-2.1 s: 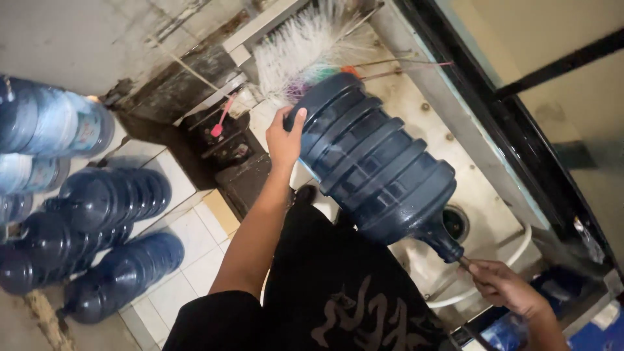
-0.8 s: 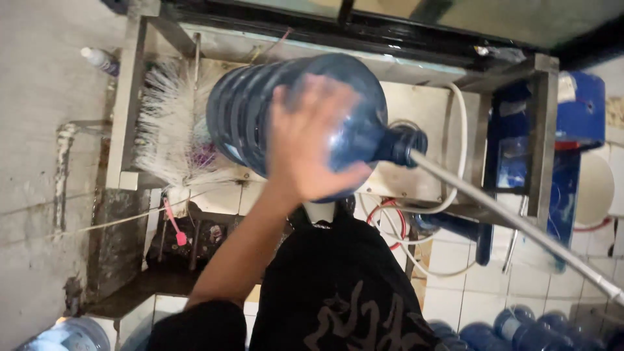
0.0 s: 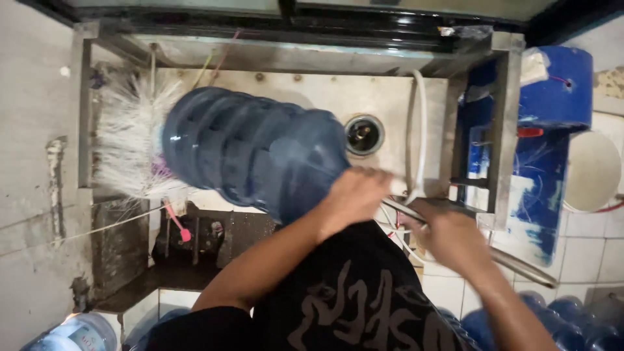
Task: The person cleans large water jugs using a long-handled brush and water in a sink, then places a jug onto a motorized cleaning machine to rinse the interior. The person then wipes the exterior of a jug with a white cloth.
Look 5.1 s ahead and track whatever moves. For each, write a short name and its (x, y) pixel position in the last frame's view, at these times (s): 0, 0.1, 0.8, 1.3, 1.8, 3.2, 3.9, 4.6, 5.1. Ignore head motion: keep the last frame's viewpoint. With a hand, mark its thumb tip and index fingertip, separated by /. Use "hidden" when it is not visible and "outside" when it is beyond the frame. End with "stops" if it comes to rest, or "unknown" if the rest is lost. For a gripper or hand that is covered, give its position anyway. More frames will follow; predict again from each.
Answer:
large blue water jug: (263, 156) (247, 149) (277, 153) (273, 166) (276, 159) (285, 151) (261, 141) (82, 288) (143, 319)
long-handled brush with white head: (429, 222) (425, 205) (412, 247) (399, 215) (393, 218) (436, 230) (536, 241) (335, 131) (215, 132)
left hand: (372, 191)/(385, 179) (362, 171)/(371, 159) (387, 208)/(392, 195) (383, 210)/(384, 199) (388, 211)/(387, 191) (393, 194)/(397, 182) (331, 156)/(330, 132) outside outside
right hand: (408, 221)/(418, 211) (462, 238)/(463, 223) (392, 213)/(392, 199) (385, 217)/(386, 204) (388, 223)/(399, 219) (429, 232)/(427, 233) (534, 245)/(527, 254) (298, 84)/(294, 89) (195, 106)/(184, 95)

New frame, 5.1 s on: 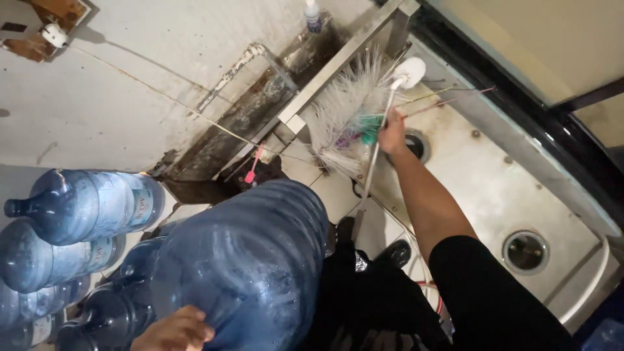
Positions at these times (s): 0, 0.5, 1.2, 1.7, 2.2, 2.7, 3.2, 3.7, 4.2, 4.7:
large blue water jug: (242, 268) (252, 259) outside outside outside outside outside outside outside outside
long-handled brush with white head: (378, 151) (392, 168) (392, 168) (392, 168) (392, 168) (392, 168) (392, 168) (392, 168) hidden hidden
left hand: outside (197, 301)/(183, 288) outside outside outside outside outside/(563, 347) outside outside outside
right hand: (384, 121)/(385, 106) (430, 199)/(439, 184) outside outside outside outside outside outside outside outside

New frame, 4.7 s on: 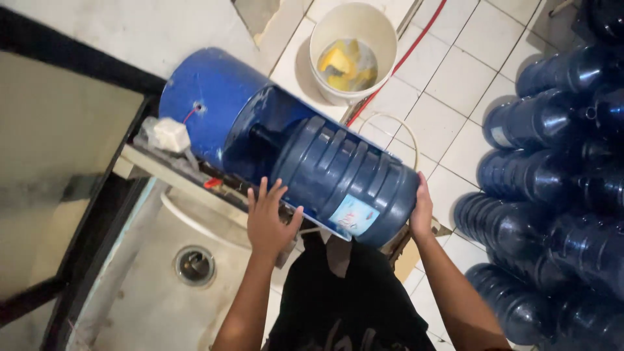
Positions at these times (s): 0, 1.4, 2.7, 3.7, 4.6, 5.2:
large blue water jug: (341, 178) (335, 173) (334, 182) (329, 187) (338, 183) (335, 185)
left hand: (300, 206)/(285, 186) (307, 183)/(289, 145) (303, 149)/(292, 131) (304, 152)/(296, 132) (306, 149)/(295, 127) (305, 147)/(300, 128)
right hand: (423, 186)/(419, 173) (376, 207)/(361, 208) (356, 241)/(397, 221) (388, 177)/(381, 180) (425, 184)/(406, 176) (413, 244)/(398, 225)

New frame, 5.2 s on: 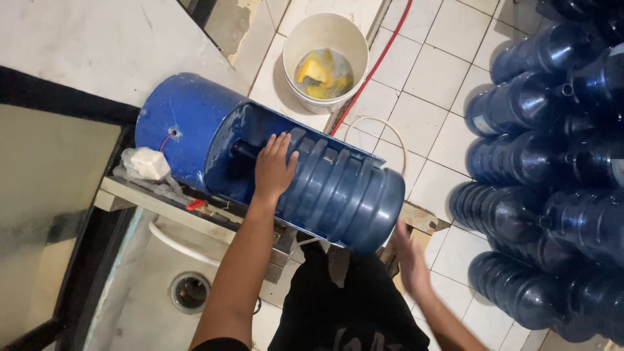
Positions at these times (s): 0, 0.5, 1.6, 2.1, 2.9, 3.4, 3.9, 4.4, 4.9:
large blue water jug: (330, 188) (331, 185) (327, 187) (328, 186) (331, 187) (332, 180) (331, 184) (333, 190) (417, 233)
left hand: (295, 153)/(287, 135) (293, 150)/(285, 133) (293, 155)/(280, 134) (294, 154)/(283, 134) (295, 153)/(282, 132) (184, 127)/(135, 156) (139, 128)/(136, 147) (284, 140)/(254, 129) (385, 202)/(340, 189)
right hand: (416, 239)/(399, 220) (390, 235)/(383, 232) (364, 228)/(399, 207) (374, 207)/(402, 190) (377, 212)/(406, 193) (357, 247)/(388, 227) (359, 241)/(393, 222) (390, 197)/(375, 194) (466, 240)/(452, 229)

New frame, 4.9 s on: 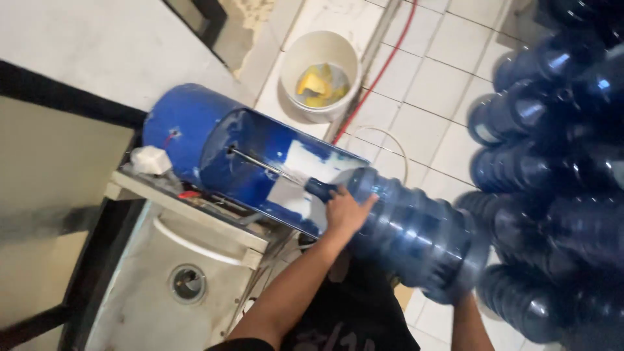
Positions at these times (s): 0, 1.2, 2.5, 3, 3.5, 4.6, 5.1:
large blue water jug: (409, 232) (510, 226) outside outside (97, 296) outside outside
red valve lever: (189, 195) (189, 195) (189, 195) hidden hidden hidden (204, 177)
left hand: (376, 198)/(335, 185) (358, 197)/(378, 185) (287, 311)/(308, 287) outside/(123, 350) (128, 301)/(148, 280) outside outside
right hand: (461, 243)/(448, 232) outside outside outside outside/(37, 340) (100, 297)/(97, 267) (201, 173)/(211, 167)

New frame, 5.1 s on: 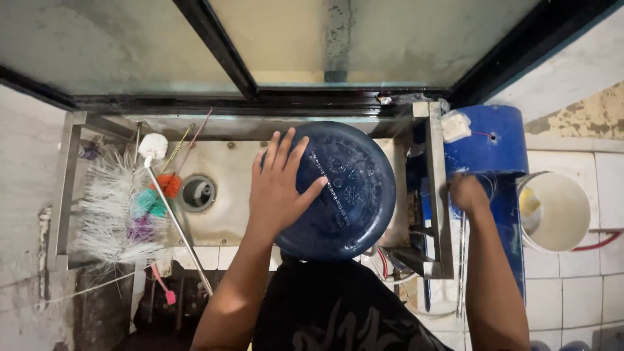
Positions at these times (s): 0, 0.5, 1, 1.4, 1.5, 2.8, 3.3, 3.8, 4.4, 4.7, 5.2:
large blue water jug: (331, 190) (328, 195) (315, 200) (332, 201) (331, 205) (324, 194) (311, 198) (323, 202) (313, 189) (300, 196) (337, 207)
red valve lever: (456, 185) (450, 194) (437, 212) stops
left hand: (324, 180)/(304, 138) (321, 184)/(301, 140) (349, 161)/(331, 94) (391, 250)/(399, 228) (390, 261)/(400, 238) (358, 283)/(360, 262) (329, 195)/(308, 130) (393, 226)/(393, 176) (384, 163)/(364, 127) (285, 130)/(265, 125) (291, 277)/(277, 240)
right hand: (453, 177)/(453, 179) (466, 183)/(470, 185) (353, 224)/(388, 188) (432, 220)/(432, 220) (424, 185)/(433, 178) (397, 170)/(412, 149) (369, 203)/(387, 174) (389, 246)/(400, 236) (328, 262)/(350, 230) (333, 217)/(381, 176) (275, 167)/(304, 148)

